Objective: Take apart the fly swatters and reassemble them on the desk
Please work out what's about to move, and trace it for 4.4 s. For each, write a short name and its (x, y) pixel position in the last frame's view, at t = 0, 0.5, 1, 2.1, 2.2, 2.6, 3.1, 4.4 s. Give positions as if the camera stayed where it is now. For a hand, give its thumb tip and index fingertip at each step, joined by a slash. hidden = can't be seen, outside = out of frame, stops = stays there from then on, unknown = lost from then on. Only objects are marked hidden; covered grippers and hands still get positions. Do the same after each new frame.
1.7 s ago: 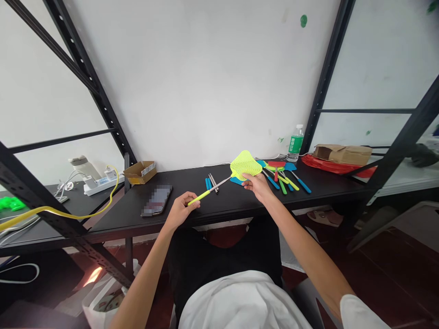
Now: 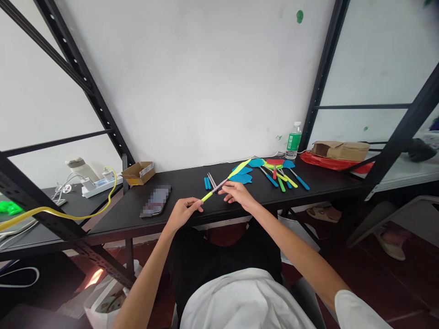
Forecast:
yellow-green fly swatter: (226, 180) (229, 181) (255, 168) (269, 169) stops
blue swatter handle grip: (209, 183) (209, 183) (209, 183) (209, 183) (209, 183) (209, 183) (209, 183) (221, 199)
metal swatter rod: (213, 181) (213, 181) (213, 181) (213, 181) (213, 181) (213, 181) (213, 181) (220, 195)
right hand: (222, 187)/(221, 186) (212, 203)/(208, 199) (240, 177)/(241, 179) (260, 183)/(262, 174) (258, 184)/(262, 175) (228, 192)/(226, 184) (209, 191)/(207, 182) (228, 203)/(227, 200)

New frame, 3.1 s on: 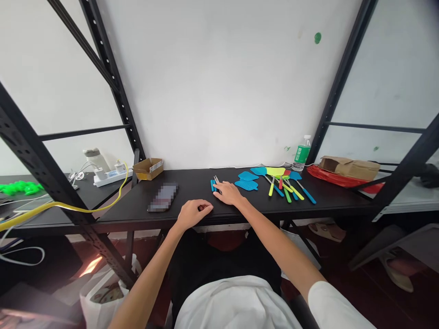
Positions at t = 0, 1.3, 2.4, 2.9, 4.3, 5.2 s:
blue swatter handle grip: (215, 185) (226, 202) (216, 200) (209, 196) (204, 204) (204, 204)
metal swatter rod: (217, 180) (226, 198) (217, 197) (229, 182) (225, 194) (224, 195)
left hand: (211, 206)/(211, 210) (210, 206)/(211, 210) (210, 201)/(212, 202) (199, 191)/(201, 193) (210, 204)/(208, 202) (211, 204)/(209, 202)
right hand: (215, 193)/(213, 184) (233, 207)/(231, 203) (225, 206)/(220, 204) (231, 190)/(226, 196) (240, 185)/(233, 190) (238, 187)/(230, 192)

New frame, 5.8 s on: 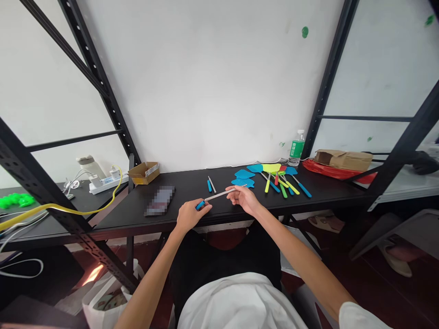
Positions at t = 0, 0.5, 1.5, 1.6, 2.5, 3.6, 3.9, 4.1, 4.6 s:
right hand: (235, 186)/(227, 189) (233, 187)/(225, 192) (232, 186)/(226, 189) (235, 183)/(227, 186) (240, 179)/(229, 185) (238, 182)/(237, 184) (237, 183)/(237, 187) (236, 184)/(236, 189) (233, 187)/(234, 192)

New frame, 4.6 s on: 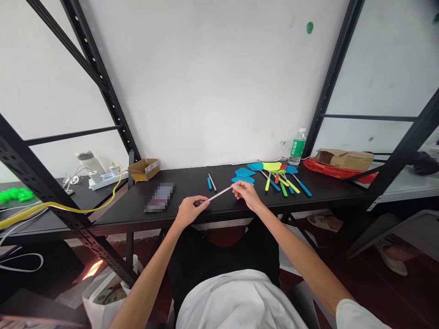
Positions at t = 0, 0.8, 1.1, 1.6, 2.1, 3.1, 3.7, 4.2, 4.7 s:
blue swatter head: (244, 180) (244, 180) (244, 180) (244, 180) (244, 180) (232, 202) (243, 178) stops
right hand: (233, 185)/(234, 190) (230, 189)/(230, 192) (230, 189)/(230, 193) (229, 190)/(230, 194) (236, 189)/(239, 184) (231, 210)/(228, 199) (246, 177)/(247, 174) (245, 184)/(246, 177) (246, 184)/(246, 180)

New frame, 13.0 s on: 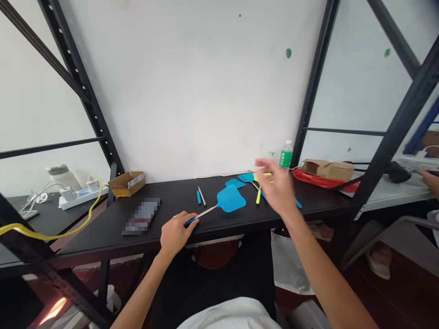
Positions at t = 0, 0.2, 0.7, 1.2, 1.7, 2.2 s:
blue swatter handle grip: (189, 221) (188, 219) (201, 217) (207, 218) (202, 219) (207, 212)
metal swatter rod: (206, 211) (205, 209) (213, 203) (193, 196) (184, 204) (180, 203)
blue swatter head: (231, 199) (229, 194) (233, 180) (172, 169) (154, 179) (146, 193)
left hand: (196, 219)/(197, 217) (195, 217)/(196, 215) (206, 214)/(209, 214) (199, 204)/(201, 205) (186, 201)/(191, 207) (184, 200)/(190, 202)
right hand: (246, 181)/(248, 169) (234, 193)/(239, 184) (221, 199)/(217, 194) (200, 227)/(203, 235) (201, 223)/(203, 233) (218, 214)/(218, 224)

